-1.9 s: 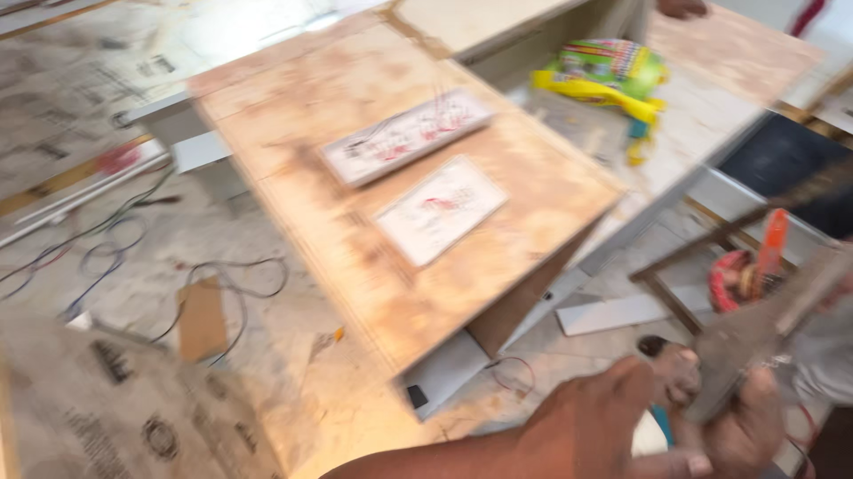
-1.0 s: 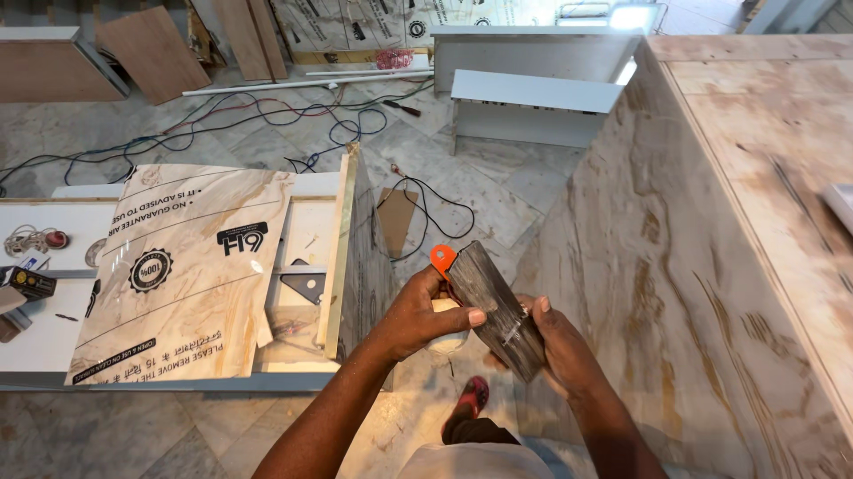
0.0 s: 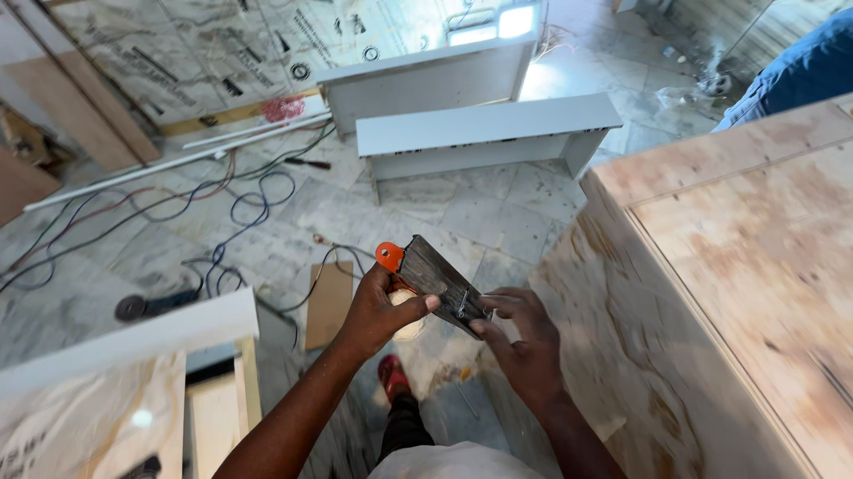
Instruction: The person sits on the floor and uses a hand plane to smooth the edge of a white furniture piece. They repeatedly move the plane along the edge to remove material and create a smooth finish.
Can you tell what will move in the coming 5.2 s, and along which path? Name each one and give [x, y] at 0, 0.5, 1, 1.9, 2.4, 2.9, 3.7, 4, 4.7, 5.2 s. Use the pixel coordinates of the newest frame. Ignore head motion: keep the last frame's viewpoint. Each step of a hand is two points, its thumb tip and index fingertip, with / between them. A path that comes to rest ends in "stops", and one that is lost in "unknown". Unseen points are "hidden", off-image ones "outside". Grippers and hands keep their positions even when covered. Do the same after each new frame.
metal hand plane with red knob and handle: [440, 282] [380, 179] [366, 70] [497, 52] [510, 26] [548, 27] outside [618, 15] [589, 69] [606, 102]
cream-colored ball: [407, 317] [364, 231] [362, 140] [467, 88] [480, 67] [517, 66] [583, 38] [582, 49] [580, 72] [555, 111]
left hand: [431, 301]/[425, 273] [375, 199]/[371, 178] [366, 85]/[361, 79] [471, 20]/[483, 34] [489, 11]/[503, 23] [534, 24]/[543, 30] outside [606, 25]/[617, 7] [610, 72]/[622, 61] [569, 95]/[564, 84]
right hand: [480, 325]/[488, 305] [405, 208]/[410, 201] [393, 86]/[396, 69] [500, 87]/[504, 86] [600, 139]/[600, 154] [565, 41]/[570, 39] [645, 15]/outside [645, 46]/[624, 65] [606, 73]/[593, 83] [615, 97]/[605, 100]

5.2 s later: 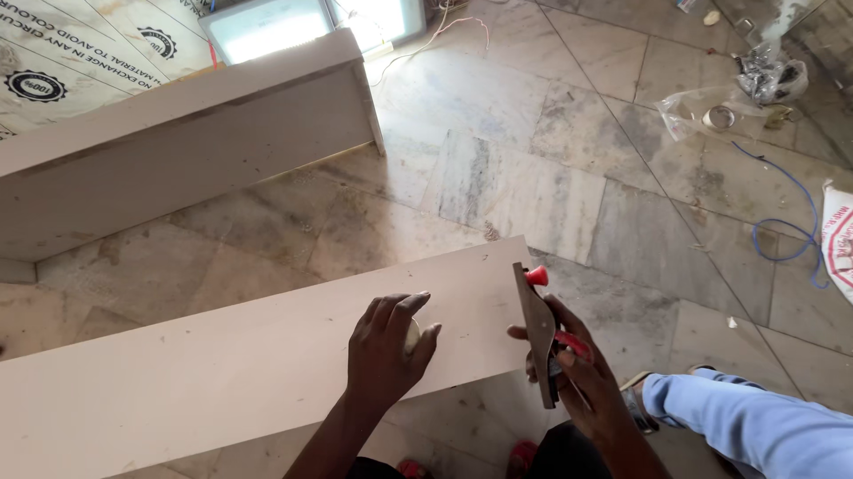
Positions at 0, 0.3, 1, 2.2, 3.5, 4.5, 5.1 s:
metal hand plane with red knob and handle: [542, 333] [531, 309] [489, 294] [492, 301] [502, 281] [401, 294] [453, 273]
cream-colored ball: [411, 335] [385, 316] [379, 277] [258, 469] [316, 170] stops
long white furniture piece: [247, 373] [247, 373] [247, 373] [247, 373] [243, 342] [220, 322] [213, 316]
left hand: [435, 327]/[422, 296] [407, 315]/[392, 300] [390, 293]/[389, 284] outside [374, 369]/[383, 335] [282, 364]/[309, 331] [268, 371]/[296, 328]
right hand: [563, 348]/[545, 304] [551, 327]/[536, 290] [506, 300]/[503, 285] [511, 303]/[504, 293] [522, 284]/[520, 279] [412, 293]/[413, 281] [479, 271]/[458, 264]

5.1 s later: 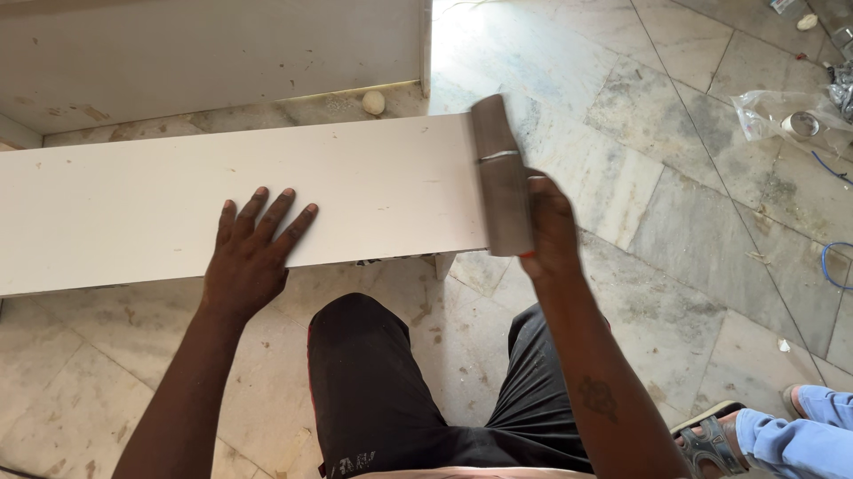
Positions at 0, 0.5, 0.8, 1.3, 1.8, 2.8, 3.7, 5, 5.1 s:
metal hand plane with red knob and handle: [503, 177] [544, 283] [526, 288] [505, 301] [506, 266] [497, 230] [507, 256] [498, 217] [501, 261]
long white furniture piece: [233, 202] [243, 199] [271, 196] [283, 196] [238, 196] [224, 201] [223, 203] [218, 201] [216, 202]
left hand: [272, 251]/[312, 207] [464, 213]/[461, 169] [474, 181]/[482, 151] [473, 173]/[473, 141] [463, 150]/[450, 119] [462, 147]/[446, 119] [454, 144]/[448, 117] stops
right hand: [535, 177]/[510, 171] [570, 286]/[546, 267] [547, 289]/[534, 263] [526, 291]/[510, 269] [526, 256]/[517, 231] [510, 215]/[506, 197] [521, 243]/[526, 228] [510, 206]/[505, 191] [512, 243]/[510, 224]

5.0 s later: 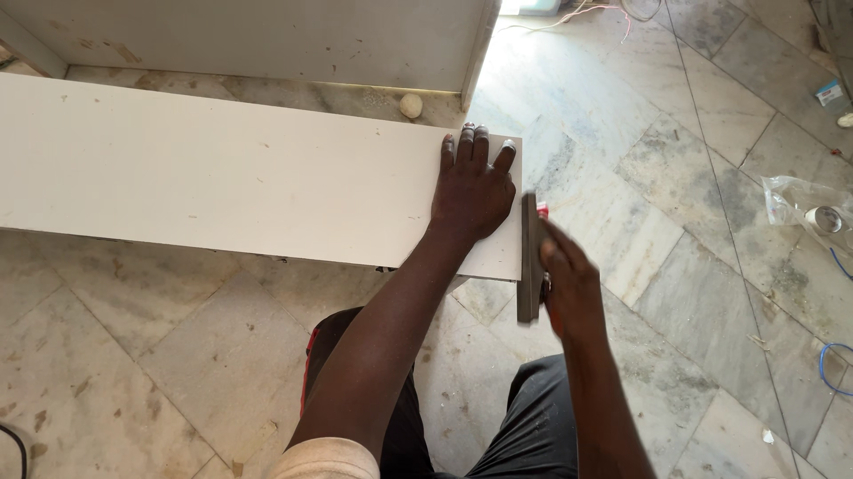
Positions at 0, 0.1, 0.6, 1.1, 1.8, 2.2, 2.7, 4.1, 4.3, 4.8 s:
metal hand plane with red knob and handle: [532, 257] [527, 304] [529, 297] [531, 276] [526, 316] [525, 302] [524, 293] [531, 228] [527, 321] [528, 318]
right hand: [549, 250]/[543, 232] [544, 289]/[543, 268] [547, 285]/[542, 263] [550, 265]/[545, 247] [546, 297]/[541, 277] [543, 292]/[543, 272] [542, 286]/[540, 263] [548, 214]/[537, 196] [550, 301]/[545, 277] [550, 299]/[543, 275]

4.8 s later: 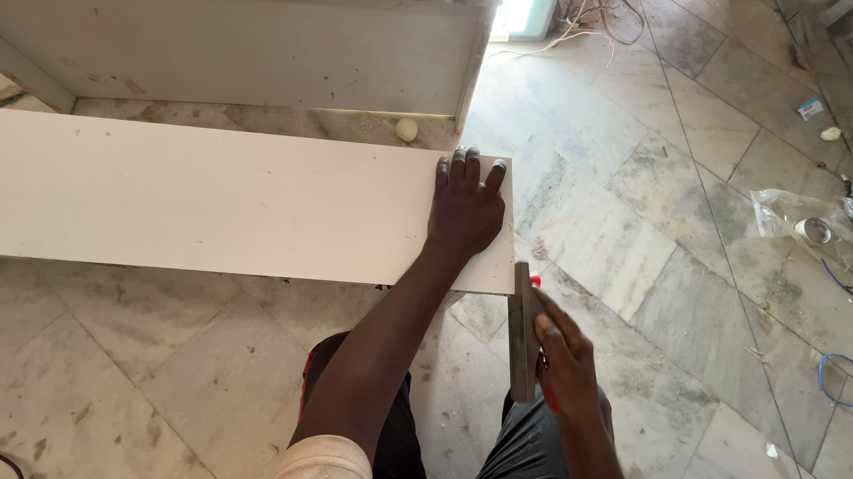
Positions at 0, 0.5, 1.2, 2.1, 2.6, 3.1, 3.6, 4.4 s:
metal hand plane with red knob and handle: [524, 331] [523, 324] [524, 275] [520, 341] [522, 332] [523, 199] [523, 301] [519, 265]
right hand: [544, 312]/[536, 289] [542, 304]/[536, 280] [541, 265]/[532, 246] [539, 315]/[534, 290] [540, 302]/[535, 277] [536, 183]/[528, 165] [539, 289]/[530, 265] [536, 255]/[525, 235]

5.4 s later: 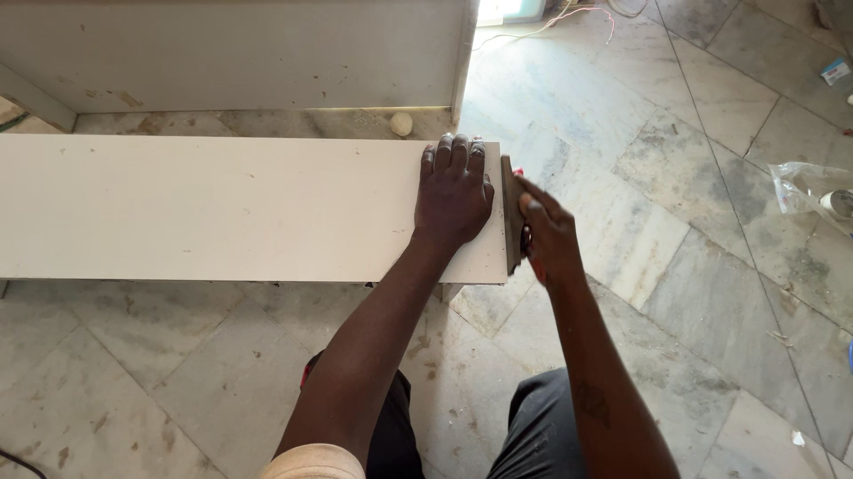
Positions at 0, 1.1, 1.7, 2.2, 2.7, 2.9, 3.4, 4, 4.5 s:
metal hand plane with red knob and handle: [513, 216] [517, 208] [521, 238] [519, 193] [524, 263] [519, 215] [520, 241] [520, 227] [523, 275]
right hand: [527, 199]/[518, 182] [533, 195]/[524, 177] [539, 224]/[530, 204] [534, 174]/[524, 159] [542, 247]/[530, 228] [535, 197]/[523, 180] [538, 225]/[525, 208] [538, 208]/[528, 191] [543, 261]/[533, 243]

